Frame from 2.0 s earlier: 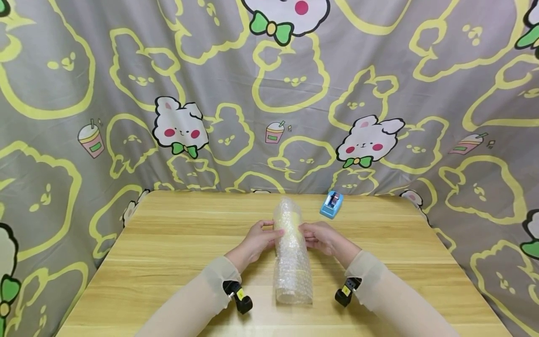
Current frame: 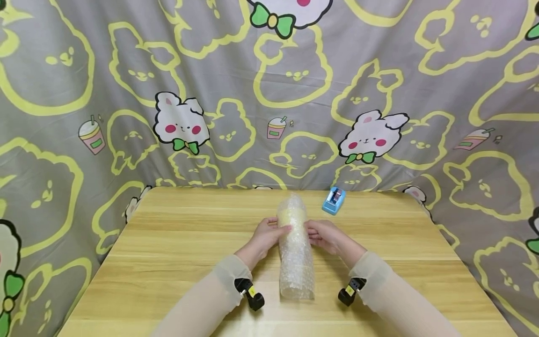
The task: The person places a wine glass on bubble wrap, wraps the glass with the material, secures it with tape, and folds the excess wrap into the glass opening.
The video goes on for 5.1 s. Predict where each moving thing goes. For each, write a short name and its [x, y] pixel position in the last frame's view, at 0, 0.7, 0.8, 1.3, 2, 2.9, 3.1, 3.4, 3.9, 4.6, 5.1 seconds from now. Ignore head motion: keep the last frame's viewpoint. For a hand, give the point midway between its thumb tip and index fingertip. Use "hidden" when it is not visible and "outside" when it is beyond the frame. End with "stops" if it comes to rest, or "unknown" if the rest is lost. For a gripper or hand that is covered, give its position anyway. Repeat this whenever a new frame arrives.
right hand: [303, 228] [327, 209] [330, 206] [341, 202] [338, 202] [334, 198] [335, 200] [336, 206] [346, 210] [343, 216] [343, 217]

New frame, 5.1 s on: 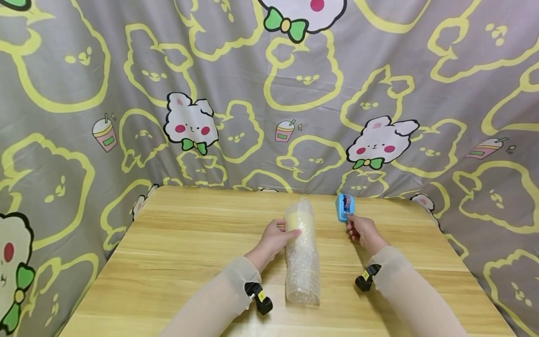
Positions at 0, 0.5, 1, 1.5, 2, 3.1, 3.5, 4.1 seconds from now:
piece of clear tape: [348, 214] [348, 216] [347, 220] [346, 221] [346, 217] [336, 211] [329, 211] [320, 215]
right hand: [349, 222] [350, 221] [348, 226] [345, 227] [347, 221] [335, 212] [328, 213] [321, 216]

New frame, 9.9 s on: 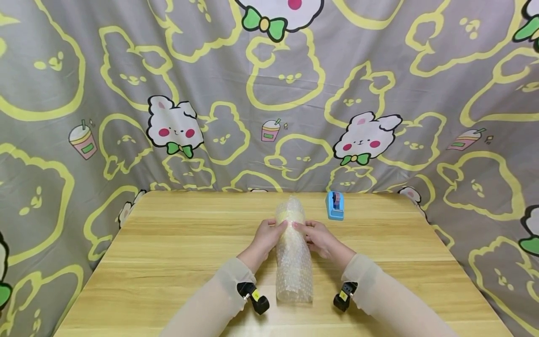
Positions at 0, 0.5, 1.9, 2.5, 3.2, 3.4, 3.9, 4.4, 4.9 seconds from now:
bubble-wrapped yellow wine glass: [293, 250] [293, 250] [293, 249] [292, 246] [294, 235] [293, 233] [293, 228] stops
left hand: [282, 223] [282, 223] [285, 230] [283, 227] [283, 214] [282, 212] stops
right hand: [297, 225] [297, 224] [300, 230] [299, 228] [303, 215] [303, 212] stops

